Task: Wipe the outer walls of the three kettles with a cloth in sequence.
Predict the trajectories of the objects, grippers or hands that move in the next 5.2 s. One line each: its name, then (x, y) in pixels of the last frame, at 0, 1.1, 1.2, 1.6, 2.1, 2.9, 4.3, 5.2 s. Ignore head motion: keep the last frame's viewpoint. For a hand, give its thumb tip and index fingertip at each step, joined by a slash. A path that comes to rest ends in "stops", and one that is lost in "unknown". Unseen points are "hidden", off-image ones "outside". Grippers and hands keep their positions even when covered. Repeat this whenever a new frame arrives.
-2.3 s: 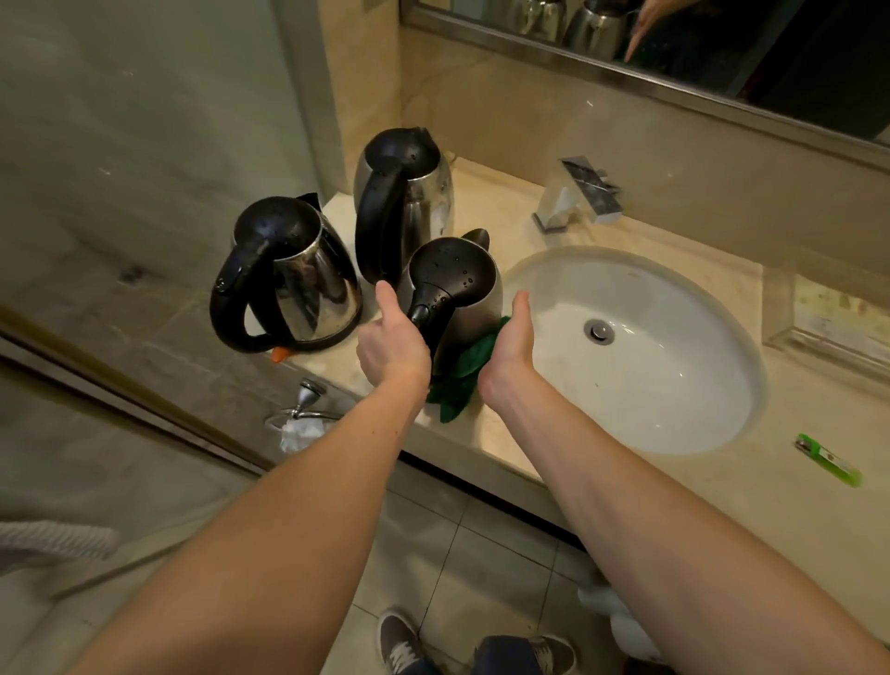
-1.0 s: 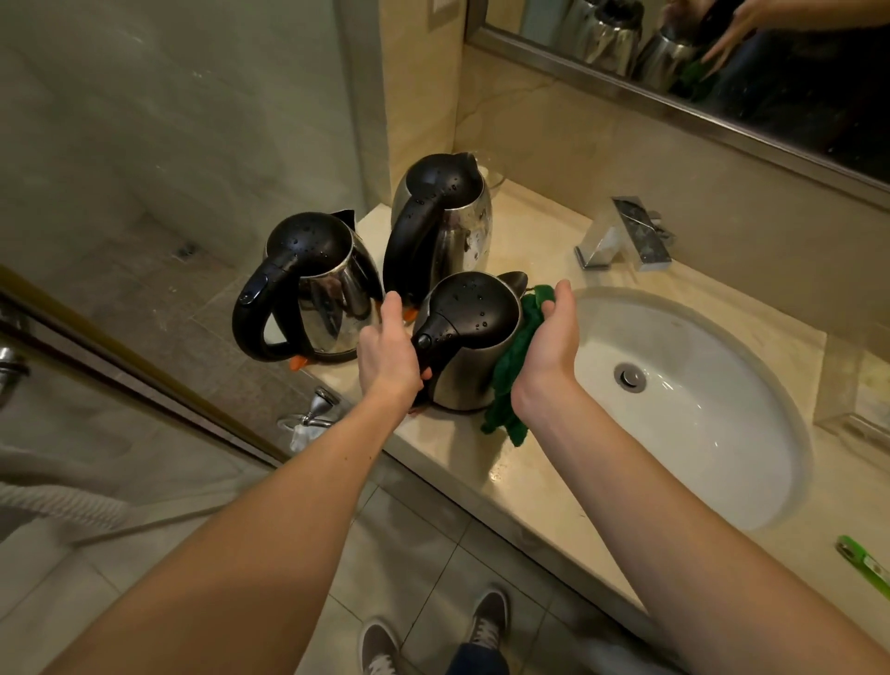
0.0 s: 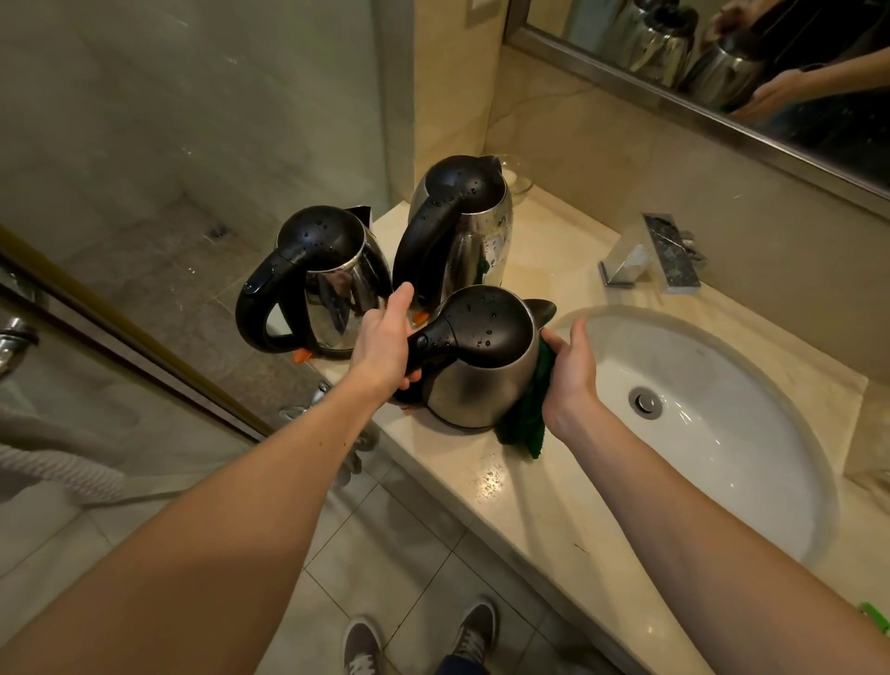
brushed steel kettle with black lid: (481, 356) (486, 371) (486, 371) (485, 374) (483, 374) (462, 391) (484, 371) (565, 296)
green cloth: (530, 405) (509, 310) (495, 306) (504, 310) (547, 387) (497, 353) (540, 429) (569, 381)
left hand: (402, 284)/(408, 339) (397, 279)/(412, 339) (394, 276)/(411, 337) (384, 279)/(405, 333) (384, 277)/(405, 328) (396, 270)/(405, 324) (396, 273)/(407, 322) (490, 215)/(497, 265)
right hand: (576, 316)/(531, 328) (552, 259)/(496, 292) (531, 267)/(486, 306) (528, 250)/(474, 298) (515, 265)/(473, 310) (471, 487)/(460, 403) (596, 348)/(554, 365) (671, 255)/(625, 275)

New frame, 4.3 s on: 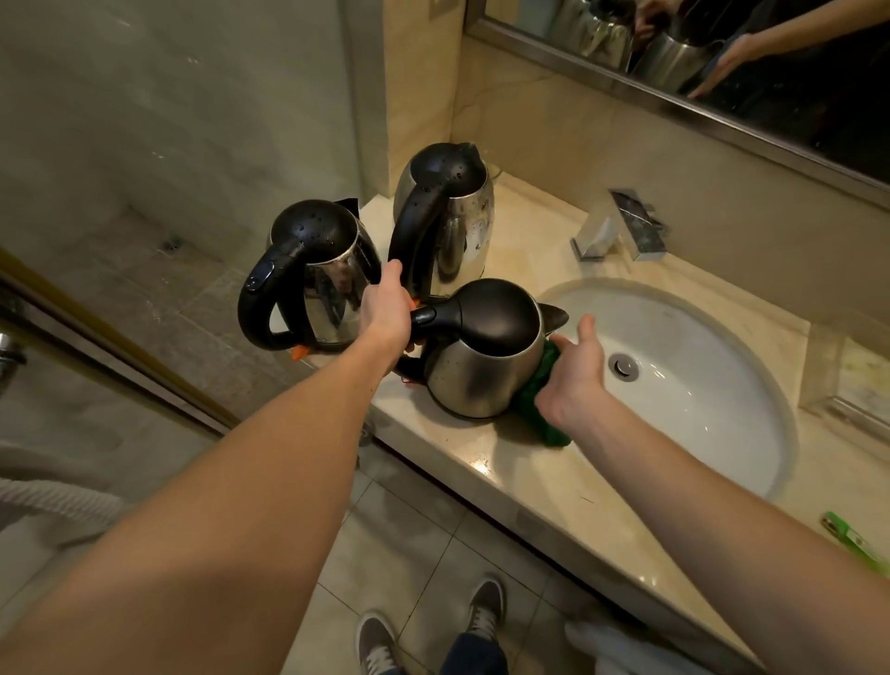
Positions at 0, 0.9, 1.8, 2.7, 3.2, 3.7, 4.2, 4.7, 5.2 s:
brushed steel kettle with black lid: (484, 347) (553, 269) (559, 184) (547, 196) stops
shiny steel kettle with orange switch: (444, 217) (444, 217) (444, 217) (444, 217) (449, 227) (470, 255) (475, 263) stops
green cloth: (541, 395) (563, 348) (582, 243) (583, 261) (573, 267) (498, 306) (468, 364) (465, 339) (459, 350)
left hand: (393, 260)/(408, 306) (480, 197)/(486, 246) (508, 166)/(538, 197) (430, 164)/(409, 181) (394, 177)/(423, 221) (421, 215)/(464, 272) (417, 249)/(450, 286) (412, 241)/(445, 291) (406, 236)/(437, 290)
right hand: (586, 313)/(546, 336) (644, 222)/(603, 246) (611, 167)/(578, 181) (542, 255)/(565, 239) (545, 250)/(566, 240) (531, 218)/(517, 239) (529, 221)/(533, 255) (535, 210)/(510, 236) (541, 240)/(494, 260)

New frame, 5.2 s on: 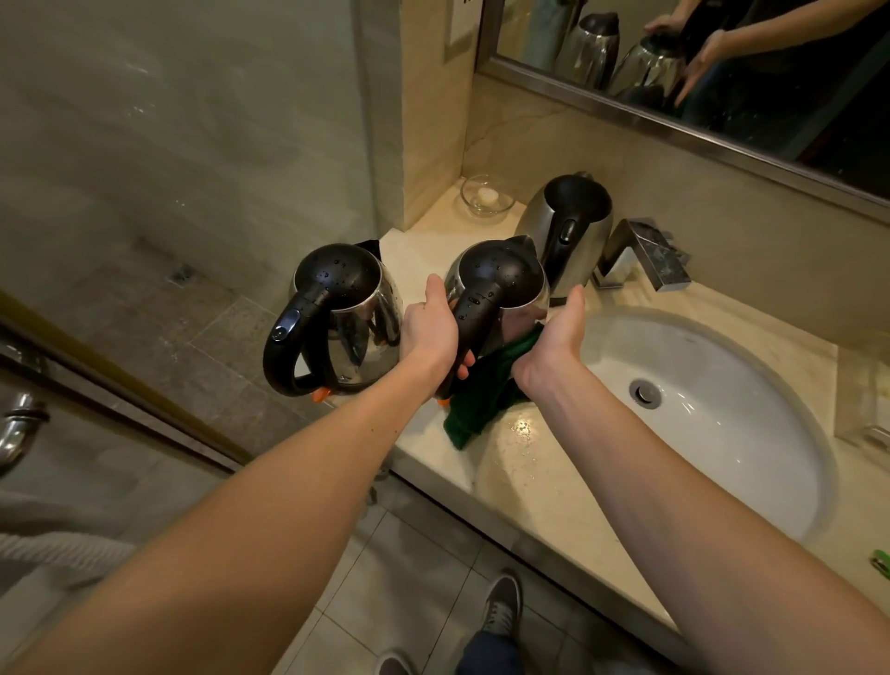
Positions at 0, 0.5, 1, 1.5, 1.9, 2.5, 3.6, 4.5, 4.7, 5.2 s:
shiny steel kettle with orange switch: (495, 299) (497, 299) (502, 317) (504, 321) (507, 331) (513, 342) (513, 363) (513, 366) (514, 365) (510, 380)
green cloth: (485, 390) (500, 385) (527, 370) (526, 397) (558, 365) (566, 378) (548, 299) hidden hidden (523, 288)
left hand: (430, 278)/(462, 330) (416, 268)/(448, 305) (431, 259)/(446, 306) (442, 257)/(446, 305) (455, 256)/(448, 303) (474, 258)/(452, 302) (454, 229)/(448, 292) stops
right hand: (567, 278)/(518, 297) (567, 269)/(530, 289) (596, 257)/(557, 273) (582, 284)/(554, 308) (612, 262)/(581, 281) (613, 267)/(553, 293) (565, 258)/(526, 285) (539, 260)/(501, 292) (536, 263)/(502, 292) (522, 336)/(485, 293)

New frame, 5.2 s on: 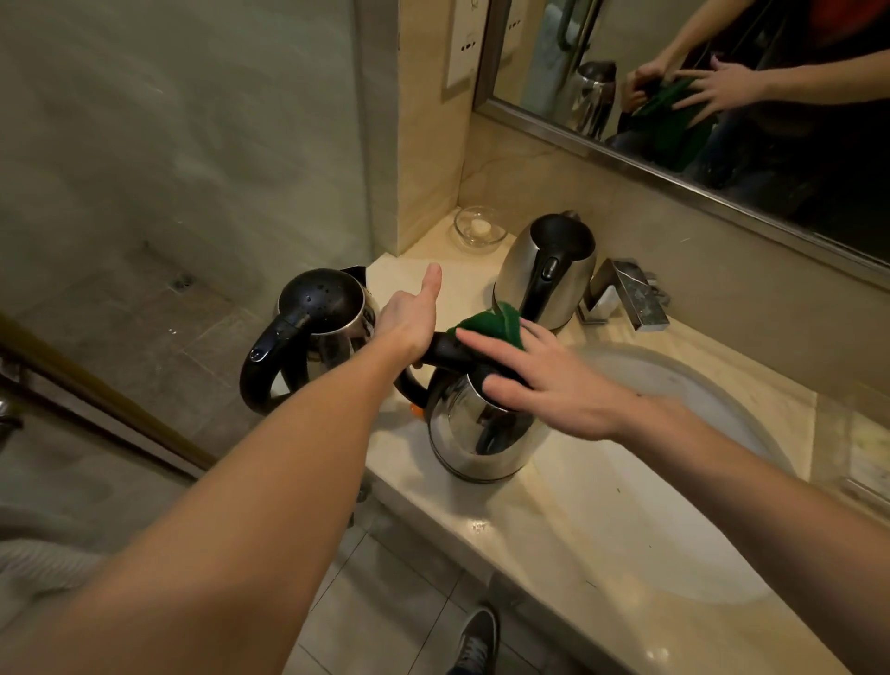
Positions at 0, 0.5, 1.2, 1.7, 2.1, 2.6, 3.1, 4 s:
shiny steel kettle with orange switch: (487, 411) (481, 412) (495, 402) (495, 394) (470, 360) (453, 295) (456, 240) (438, 259)
green cloth: (494, 326) (493, 355) (537, 367) (543, 456) (486, 434) (463, 383) (464, 331) (459, 352)
left hand: (432, 261)/(426, 319) (432, 264)/(427, 308) (425, 266)/(428, 311) (401, 271)/(408, 311) (362, 293)/(387, 332) (386, 244)/(414, 304) (402, 211)/(423, 260) (273, 274)/(252, 298)
right hand: (488, 373)/(459, 328) (453, 444)/(430, 371) (513, 295)/(518, 288) (587, 363)/(550, 394) (543, 333)/(514, 363) (513, 274)/(486, 308) (511, 231)/(476, 256) (426, 356)/(456, 361)

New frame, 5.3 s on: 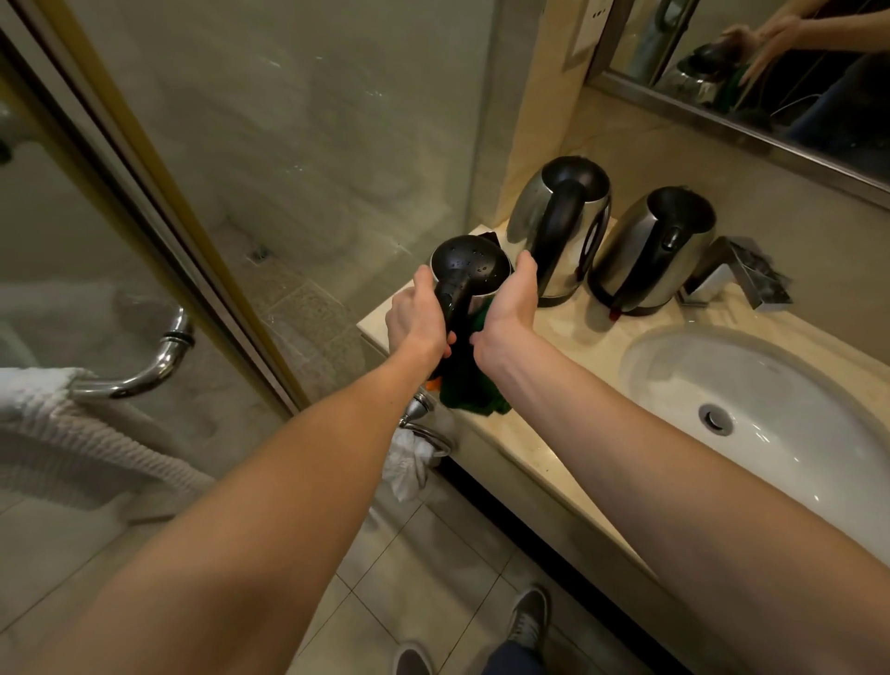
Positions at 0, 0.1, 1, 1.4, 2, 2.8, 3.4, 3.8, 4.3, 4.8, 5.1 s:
green cloth: (470, 376) (468, 378) (470, 378) (477, 359) (480, 356) (483, 351) (483, 363) (489, 358) (489, 357) (486, 371) (497, 361)
left hand: (417, 268)/(445, 312) (416, 269)/(443, 312) (412, 269)/(440, 310) (412, 264)/(443, 305) (409, 267)/(436, 302) (421, 246)/(438, 300) (412, 251)/(422, 297) (407, 247)/(417, 293) (394, 241)/(417, 287) (398, 230)/(406, 275) (407, 221)/(409, 269)
right hand: (510, 246)/(490, 275) (513, 253)/(492, 286) (520, 264)/(491, 301) (527, 246)/(506, 285) (537, 233)/(506, 268) (536, 219)/(511, 264) (535, 235)/(517, 275) (534, 236)/(518, 280) (545, 226)/(529, 274) (541, 258)/(523, 301) (556, 230)/(531, 278)

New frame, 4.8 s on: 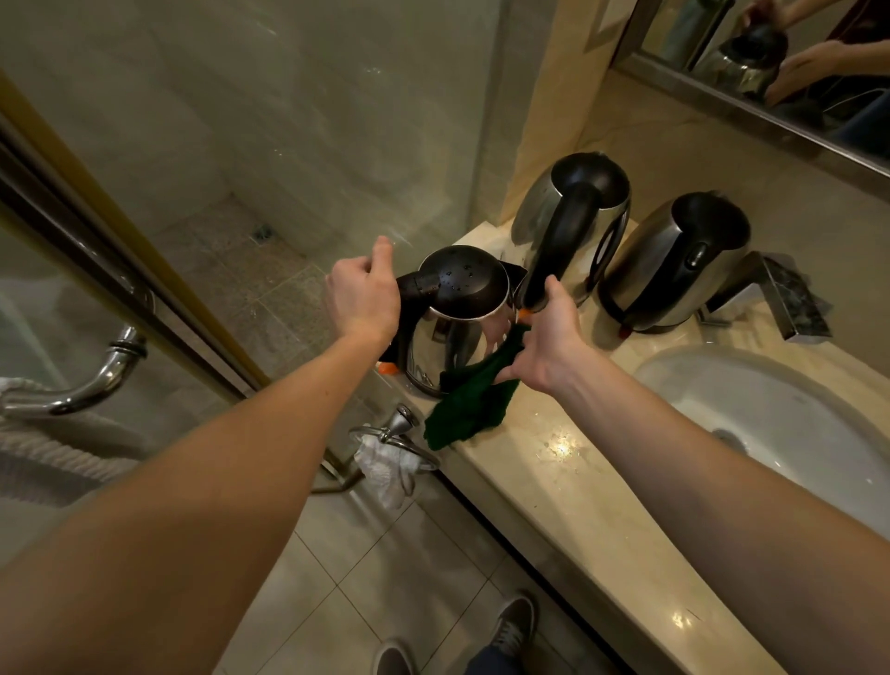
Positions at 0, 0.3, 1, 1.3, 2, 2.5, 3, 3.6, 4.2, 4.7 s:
shiny steel kettle with orange switch: (455, 317) (453, 324) (454, 326) (454, 325) (448, 326) (446, 327) (445, 327) (447, 324) (447, 326) (437, 330)
green cloth: (476, 394) (487, 387) (489, 396) (488, 396) (494, 387) (494, 394) (498, 397) (514, 325) (512, 316) (450, 245)
left hand: (379, 235)/(385, 288) (390, 225)/(392, 278) (371, 214)/(389, 269) (384, 204)/(399, 258) (405, 200)/(409, 248) (405, 198)/(409, 248) (410, 197)/(406, 250) (408, 192)/(397, 248) (399, 183)/(405, 249) (409, 182)/(403, 245)
right hand: (544, 273)/(523, 316) (562, 244)/(533, 293) (558, 263)/(526, 299) (553, 272)/(522, 303) (543, 248)/(510, 276) (531, 245)/(500, 274) (499, 243)/(475, 281) (471, 197)/(440, 253) (469, 204)/(442, 252) (420, 306)/(435, 245)

